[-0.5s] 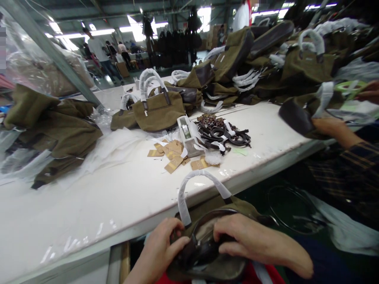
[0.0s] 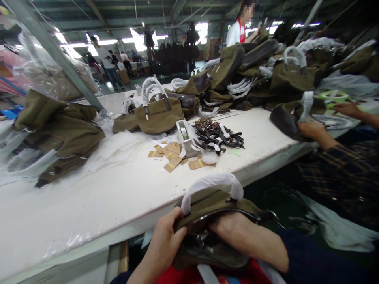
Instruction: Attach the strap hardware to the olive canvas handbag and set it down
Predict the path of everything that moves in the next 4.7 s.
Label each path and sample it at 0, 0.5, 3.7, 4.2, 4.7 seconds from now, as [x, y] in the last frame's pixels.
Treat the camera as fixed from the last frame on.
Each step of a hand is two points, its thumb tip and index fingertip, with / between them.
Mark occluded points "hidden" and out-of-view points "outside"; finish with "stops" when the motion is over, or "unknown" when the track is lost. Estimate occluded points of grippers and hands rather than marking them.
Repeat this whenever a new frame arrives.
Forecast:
stack of olive canvas handbags: [56, 138] [56, 138] [36, 135] [35, 133] [42, 105]
left hand: [185, 230]/[188, 228] [173, 215]/[181, 204] [62, 151]/[61, 143] [76, 146]/[63, 139] [155, 155]/[154, 149]
right hand: [217, 233]/[207, 232] [257, 250]/[238, 240] unknown

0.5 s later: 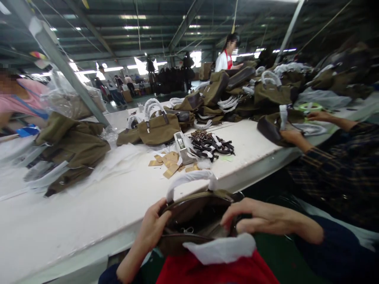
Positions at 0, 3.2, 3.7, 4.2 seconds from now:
stack of olive canvas handbags: [66, 151] [52, 148] [52, 147] [71, 123]
left hand: [171, 211]/[178, 202] [71, 163]/[71, 156] [84, 158]/[74, 152] [156, 163]/[154, 158]

